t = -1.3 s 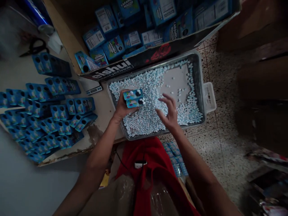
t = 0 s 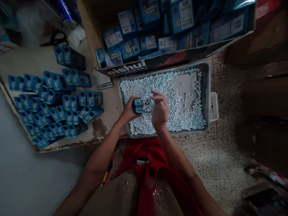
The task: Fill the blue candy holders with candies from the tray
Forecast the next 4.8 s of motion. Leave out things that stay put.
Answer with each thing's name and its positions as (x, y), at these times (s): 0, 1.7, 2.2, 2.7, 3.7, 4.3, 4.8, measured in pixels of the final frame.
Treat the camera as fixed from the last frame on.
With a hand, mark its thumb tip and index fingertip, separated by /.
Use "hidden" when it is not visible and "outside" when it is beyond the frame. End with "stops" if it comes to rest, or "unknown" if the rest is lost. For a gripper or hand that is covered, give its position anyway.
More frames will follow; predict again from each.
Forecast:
pair of blue candy holders: (139, 106) hidden hidden hidden outside stops
blue candy holder: hidden hidden hidden hidden (96, 25) (135, 75) (145, 88)
blue candy holder: hidden hidden hidden (142, 10) outside (178, 71) (176, 88)
right hand: (159, 102)/(151, 101) (145, 98)/(150, 91) (139, 73)/(143, 71) (135, 17)/(148, 8) (137, 27)/outside (199, 62)/(178, 71) (195, 86)/(176, 87)

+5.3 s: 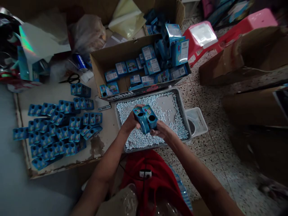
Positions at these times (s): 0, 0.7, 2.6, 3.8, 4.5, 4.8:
blue candy holder: (130, 125) (127, 142) (148, 125) (141, 124) (139, 116) (128, 115)
blue candy holder: (150, 116) (129, 135) (150, 119) (141, 118) (138, 111) (127, 108)
right hand: (147, 115)/(150, 125) (145, 116)/(144, 118) unknown

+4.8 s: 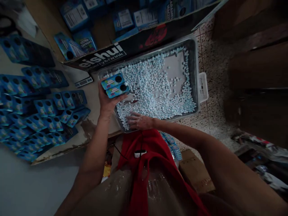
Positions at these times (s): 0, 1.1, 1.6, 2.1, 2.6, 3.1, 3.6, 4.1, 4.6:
blue candy holder: (117, 91) (142, 92) (147, 103) (138, 95) (137, 98) (137, 99) (126, 105) (125, 102) (126, 102)
blue candy holder: (113, 81) (146, 85) (149, 93) (138, 87) (136, 90) (136, 90) (126, 97) (123, 94) (123, 93)
left hand: (127, 100)/(108, 81) (144, 100)/(147, 80) (151, 111)/(150, 89) (146, 101)/(136, 83) (145, 101)/(135, 84) (141, 103)/(130, 86) (131, 113)/(122, 92) (132, 107)/(121, 92) (134, 109)/(123, 91)
right hand: (134, 128)/(130, 128) (162, 88)/(161, 82) (173, 81)/(161, 82) (179, 77)/(166, 78) (179, 77)/(160, 83) (164, 81)/(160, 82) (142, 79)/(147, 76) (142, 87)/(134, 91) (154, 100)/(153, 97)

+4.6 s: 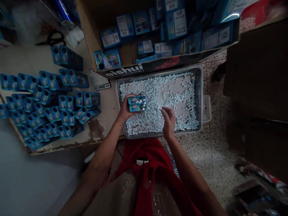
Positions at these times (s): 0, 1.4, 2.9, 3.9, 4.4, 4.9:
blue candy holder: (137, 108) (127, 113) (73, 161) hidden hidden hidden
blue candy holder: (136, 100) (125, 105) (70, 157) hidden hidden hidden
blue candy holder: (101, 60) (101, 60) (101, 60) (101, 60) (108, 61) (102, 41)
left hand: (143, 115)/(136, 98) (127, 116)/(121, 105) (75, 163)/(67, 155) (96, 55)/(97, 41) (107, 68)/(110, 53) (101, 45)/(93, 28)
right hand: (162, 110)/(161, 108) (130, 112)/(127, 96) (110, 142)/(102, 132) (138, 36)/(140, 34) unknown

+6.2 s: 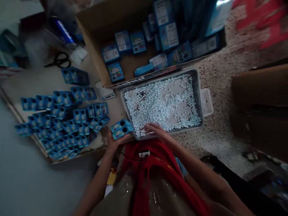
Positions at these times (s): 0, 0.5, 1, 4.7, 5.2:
blue candy holder: (122, 133) (110, 115) (119, 114) hidden hidden
blue candy holder: (120, 126) (117, 114) (126, 114) hidden hidden
metal bowl: hidden (200, 108) (200, 108) hidden (219, 104)
clear plastic bag of candies: hidden hidden (214, 119) (187, 103) (200, 103)
left hand: (129, 135)/(119, 126) (124, 114)/(108, 113) (132, 122)/(122, 121) (183, 101)/(174, 98) (202, 103)/(198, 101)
right hand: (147, 126)/(146, 129) (160, 125)/(160, 126) (200, 129)/(196, 132) unknown

